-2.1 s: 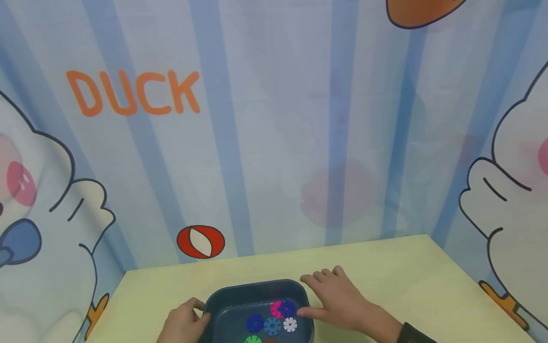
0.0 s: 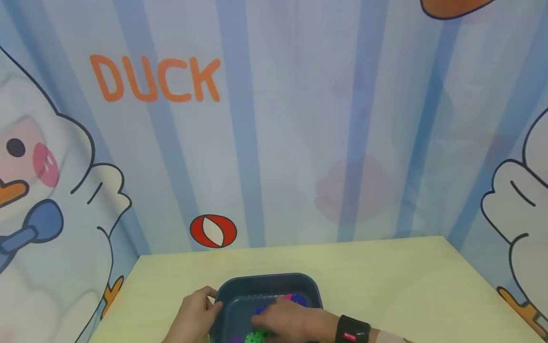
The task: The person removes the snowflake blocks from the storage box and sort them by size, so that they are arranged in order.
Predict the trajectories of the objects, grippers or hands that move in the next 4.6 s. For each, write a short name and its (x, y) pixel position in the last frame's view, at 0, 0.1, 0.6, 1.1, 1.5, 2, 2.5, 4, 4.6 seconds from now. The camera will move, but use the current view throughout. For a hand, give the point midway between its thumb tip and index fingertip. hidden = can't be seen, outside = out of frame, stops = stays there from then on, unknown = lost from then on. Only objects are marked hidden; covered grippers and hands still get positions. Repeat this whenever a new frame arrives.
large green snowflake block: (258, 335) (258, 334) (283, 298) (316, 278) (342, 280) (349, 295) (347, 302) hidden (347, 302)
right hand: (259, 327) (259, 326) (277, 292) (307, 269) (330, 270) (336, 284) (335, 289) (282, 287) (263, 296)

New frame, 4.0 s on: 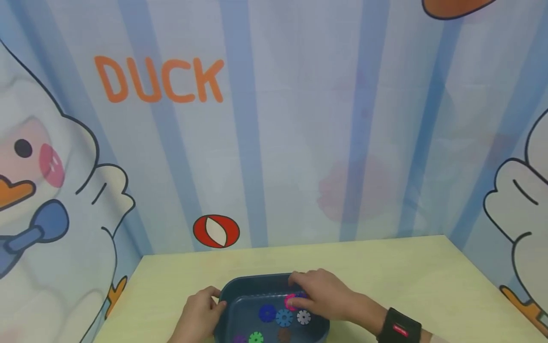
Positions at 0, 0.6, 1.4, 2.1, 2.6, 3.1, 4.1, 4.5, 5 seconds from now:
dark blue snowflake block: (267, 313) (267, 313) (266, 310) (268, 311) (282, 290) (323, 281) (364, 283) (370, 292) (369, 298)
right hand: (286, 286) (267, 295) (262, 302) (267, 303) (278, 283) (314, 271) (350, 271) (355, 281) (355, 286)

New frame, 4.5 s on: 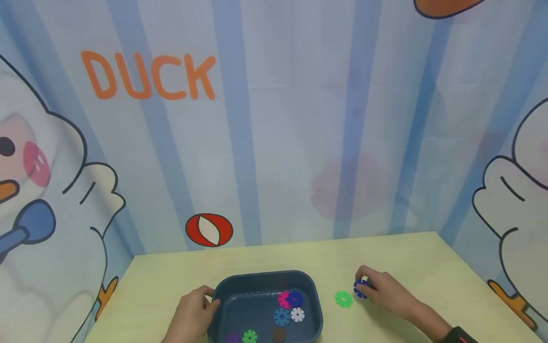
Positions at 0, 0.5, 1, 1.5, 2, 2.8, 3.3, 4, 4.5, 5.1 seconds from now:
dark blue snowflake block: (295, 299) (295, 299) (295, 299) (295, 299) (295, 299) (295, 299) hidden hidden hidden (288, 289)
right hand: (348, 278) (348, 283) (348, 284) (334, 275) (310, 278) (285, 284) (290, 289) (294, 293) (293, 289) (288, 283)

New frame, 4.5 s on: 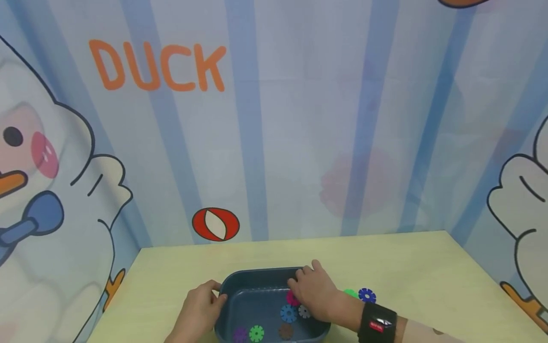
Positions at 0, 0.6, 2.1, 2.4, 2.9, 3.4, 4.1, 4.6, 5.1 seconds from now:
dark blue snowflake block: hidden (295, 287) (362, 282) (375, 280) (383, 287) (384, 294) stops
right hand: (300, 286) (295, 280) (348, 271) (359, 269) (367, 276) (369, 282) (361, 274) (331, 278) (310, 279)

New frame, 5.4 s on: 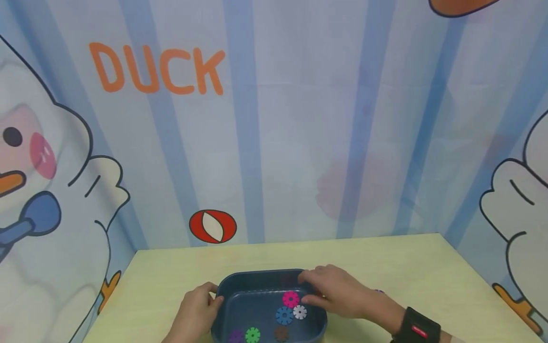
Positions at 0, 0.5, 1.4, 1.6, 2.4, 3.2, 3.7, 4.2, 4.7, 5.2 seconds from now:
light blue snowflake block: (284, 315) (284, 315) (283, 314) (283, 313) (282, 292) (334, 290) (353, 286) (371, 284) (389, 283) (397, 291)
right hand: (297, 284) (284, 291) (280, 307) (279, 307) (277, 285) (322, 282) (339, 278) (356, 275) (374, 272) (381, 278)

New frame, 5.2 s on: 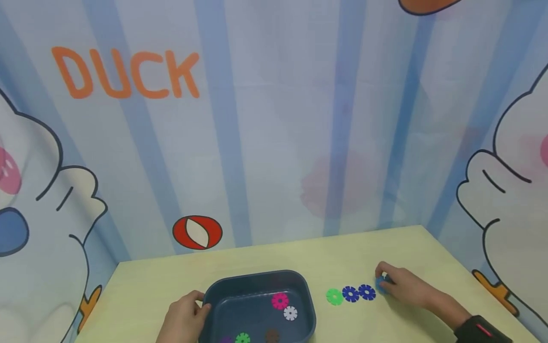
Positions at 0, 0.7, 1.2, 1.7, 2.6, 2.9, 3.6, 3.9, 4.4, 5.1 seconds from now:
right hand: (368, 273) (367, 277) (355, 269) (331, 272) (287, 285) (277, 291) (273, 298) (276, 295) (278, 295) (276, 289)

